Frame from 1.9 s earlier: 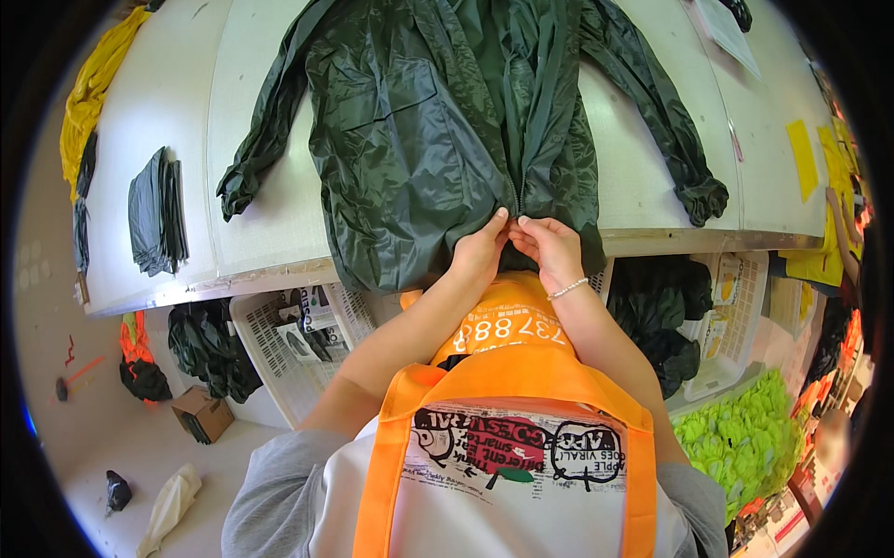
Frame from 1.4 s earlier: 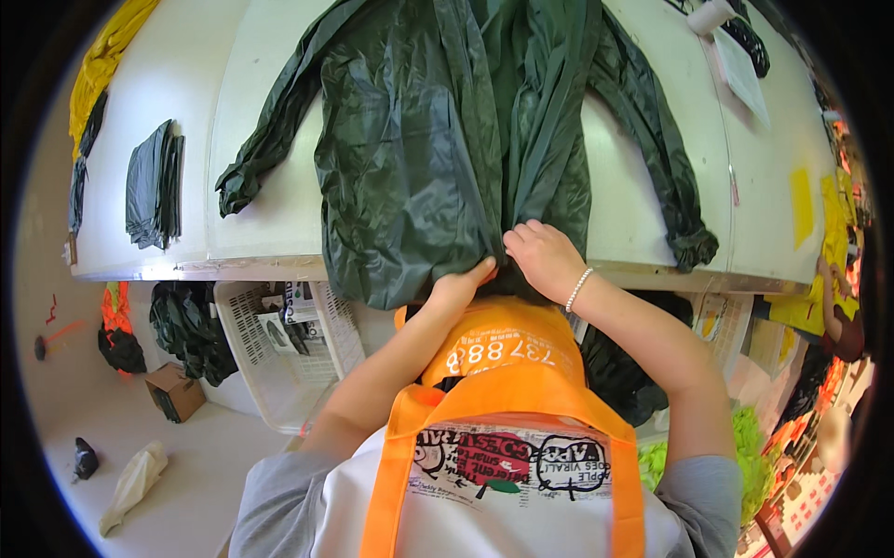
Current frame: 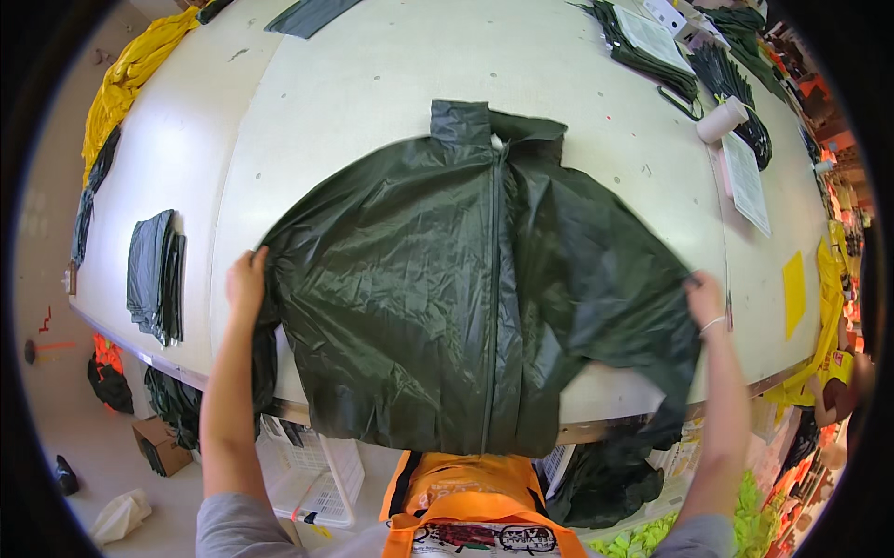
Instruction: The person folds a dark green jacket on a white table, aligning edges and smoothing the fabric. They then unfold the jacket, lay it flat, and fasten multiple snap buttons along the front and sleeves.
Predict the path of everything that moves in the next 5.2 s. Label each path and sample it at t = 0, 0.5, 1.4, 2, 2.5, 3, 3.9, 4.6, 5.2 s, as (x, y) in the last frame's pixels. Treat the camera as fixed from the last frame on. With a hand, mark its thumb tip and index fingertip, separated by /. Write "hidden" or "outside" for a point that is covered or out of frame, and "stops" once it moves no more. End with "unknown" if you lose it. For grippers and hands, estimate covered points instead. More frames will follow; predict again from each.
dark green jacket: (468, 286) (465, 274) (470, 269) (466, 274) (462, 254) (465, 273) (479, 301) (488, 297) (470, 262)
left hand: (265, 249)/(255, 260) (395, 174)/(382, 171) (484, 168)/(480, 177) (483, 170)/(471, 173) (477, 253)/(470, 273) (374, 295)/(363, 282) (282, 366)/(282, 360) (314, 330)/(309, 328) (346, 234)/(319, 206)
right hand: (685, 283)/(688, 280) (519, 179)/(535, 180) (489, 175)/(489, 174) (485, 209)/(494, 185) (479, 271)/(482, 262) (523, 280)/(525, 273) (614, 390)/(607, 382) (654, 356)/(663, 372) (594, 228)/(617, 199)

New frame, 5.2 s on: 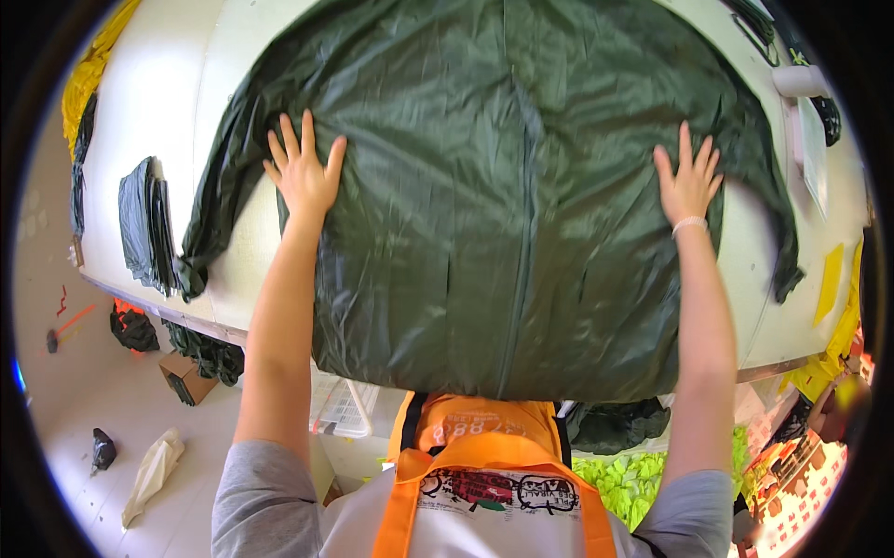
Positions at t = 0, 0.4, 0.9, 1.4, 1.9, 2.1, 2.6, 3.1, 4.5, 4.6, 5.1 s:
dark green jacket: (503, 174) (503, 143) (500, 113) (508, 138) (521, 164) (518, 184) (514, 224) (524, 252) (562, 163) (555, 155) (594, 144)
left hand: (344, 142)/(307, 112) (499, 124)/(463, 124) (521, 126)/(508, 154) (517, 167)/(489, 170) (507, 263)/(492, 285) (506, 260)/(492, 269) (506, 363)/(472, 363) (501, 363)/(485, 346) (516, 357)/(516, 352) (511, 364)/(511, 357) (510, 373)/(512, 365)
right hand: (656, 151)/(686, 124) (556, 139)/(567, 140) (514, 151)/(522, 146) (523, 176)/(538, 171) (505, 288)/(512, 278) (501, 281)/(512, 274) (507, 333)/(522, 325) (519, 361)/(525, 356) (754, 213)/(751, 204) (750, 177)/(747, 166) (749, 100)/(751, 88)

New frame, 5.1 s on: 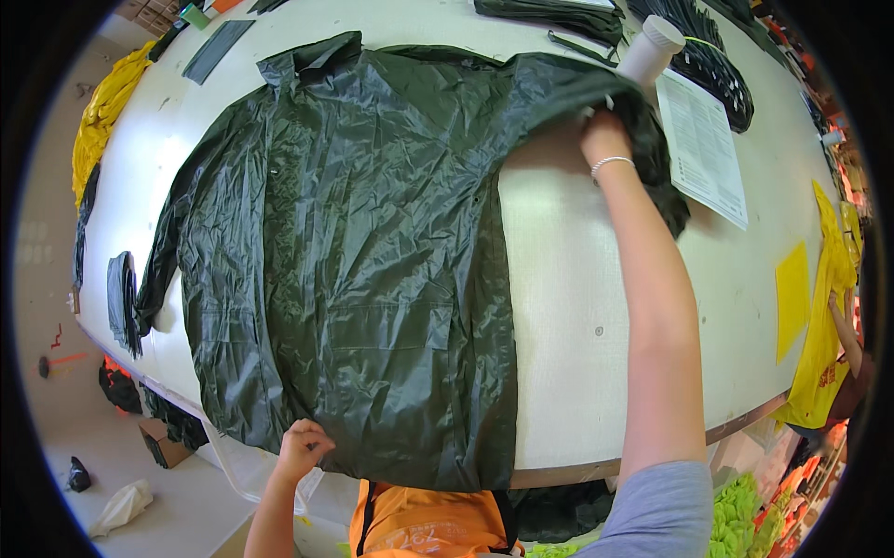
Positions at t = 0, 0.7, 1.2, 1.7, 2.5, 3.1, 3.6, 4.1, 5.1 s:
dark green jacket: (349, 251) (352, 272) (375, 282) (383, 288) (380, 290) (379, 287) (379, 291) (379, 291) (375, 274)
small thread snips: (598, 110) (595, 253) (330, 484) (316, 470) (312, 466) (310, 463) (380, 484) (596, 404) (654, 393)
left hand: (330, 450)/(329, 443) (333, 443)/(328, 439) (338, 434)/(339, 428) (339, 427)/(342, 421) (334, 428)/(338, 423) (336, 427)/(339, 421) (258, 498)/(251, 495) (286, 512)/(278, 512) (327, 448)/(320, 448)
right hand: (584, 124)/(592, 108) (614, 258)/(622, 238) (346, 476)/(355, 470) (339, 452)/(347, 448) (336, 445)/(344, 443) (340, 442)/(349, 440) (413, 464)/(427, 456) (610, 378)/(620, 375) (330, 462)/(337, 465)

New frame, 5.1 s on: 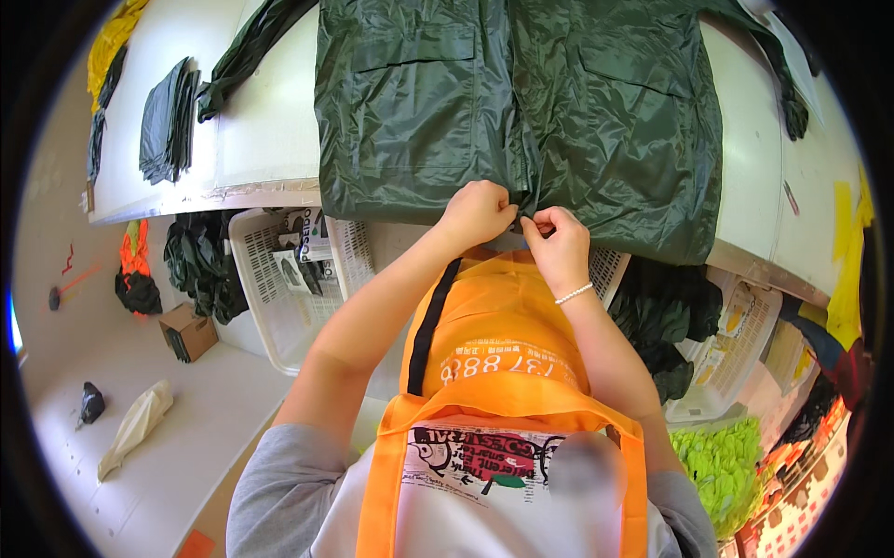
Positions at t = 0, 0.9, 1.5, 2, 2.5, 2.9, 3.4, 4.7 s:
dark green jacket: (517, 77) (525, 76) (523, 76) (510, 83) (515, 57) (515, 58) (512, 51) (493, 48)
small thread snips: (791, 198) (791, 198) (791, 198) (778, 188) (511, 40) (467, 55) (467, 38) (455, 36)
left hand: (513, 210)/(496, 213) (521, 205)/(509, 220) (497, 176)/(486, 128) (498, 199)/(483, 150) (411, 94)/(418, 65) (410, 42)/(411, 40) stops
right hand: (526, 221)/(536, 224) (520, 226)/(529, 226) (551, 224)/(554, 224) (776, 201)/(780, 194) (536, 81)/(539, 71) (488, 100)/(507, 84) (509, 82)/(515, 66) (491, 85)/(498, 71)

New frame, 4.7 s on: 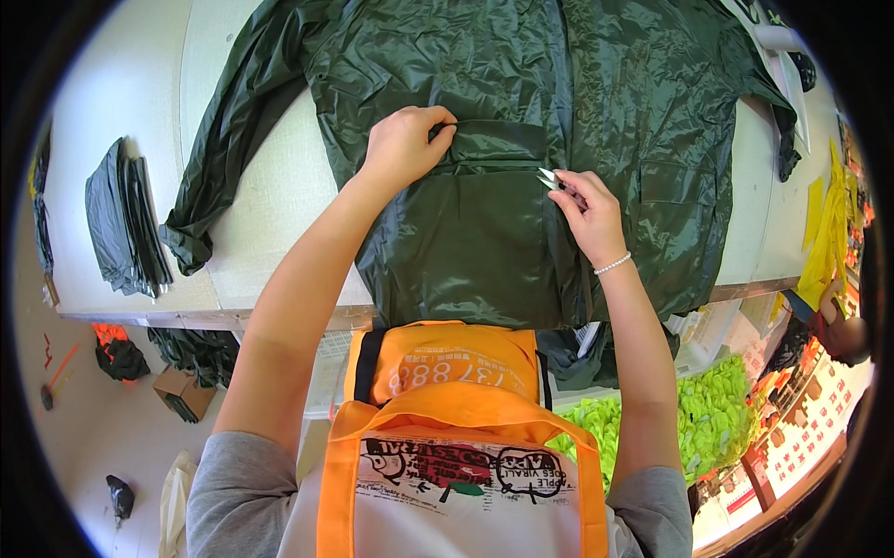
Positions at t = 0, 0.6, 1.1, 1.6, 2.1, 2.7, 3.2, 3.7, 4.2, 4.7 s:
dark green jacket: (538, 126) (510, 114) (497, 110) (518, 117) (508, 124) (496, 122) (421, 157) (459, 223) (476, 231) (472, 274)
small thread snips: (555, 181) (466, 205) (510, 182) (396, 200) (381, 230) (354, 236) (284, 352) (369, 342) (318, 426) (319, 491)
left hand: (450, 131)/(447, 121) (457, 127)/(452, 121) (270, 103)/(271, 93) (296, 182)/(283, 173) (390, 174)/(398, 176) (369, 177)/(364, 173) (216, 240)/(220, 241) (281, 289)/(250, 269) (296, 300)/(274, 279) (292, 340)/(311, 339)
right hand: (553, 194)/(558, 175) (489, 214)/(493, 190) (521, 180)/(521, 168) (418, 171)/(435, 150) (426, 206)/(435, 184) (416, 202)/(421, 187) (351, 266)/(342, 243) (399, 244)/(402, 237) (347, 304)/(333, 280) (351, 320)/(367, 320)

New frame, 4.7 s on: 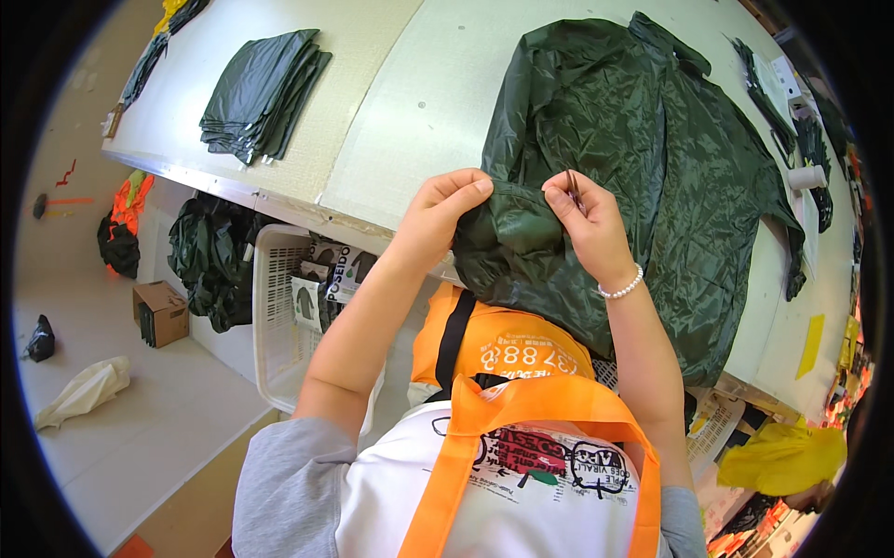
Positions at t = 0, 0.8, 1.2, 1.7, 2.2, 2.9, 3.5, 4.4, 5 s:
small thread snips: (574, 190) (574, 210) (570, 208) (551, 206) (548, 205) (602, 212) hidden hidden (569, 283)
left hand: (484, 184)/(493, 196) (533, 227)/(529, 207) (522, 211)/(519, 201) (525, 214)/(521, 206) (526, 216)/(525, 206) (527, 294)/(518, 237) (563, 270)/(554, 235) (492, 229)/(512, 207) (498, 263)/(500, 258)
right hand: (546, 188)/(546, 202) (541, 203)/(552, 198) (566, 217)/(577, 203) (550, 217)/(566, 206) (552, 214)/(561, 202) (584, 207)/(589, 198) (607, 202)/(621, 208) (607, 291)/(606, 274) (556, 293)/(565, 271)

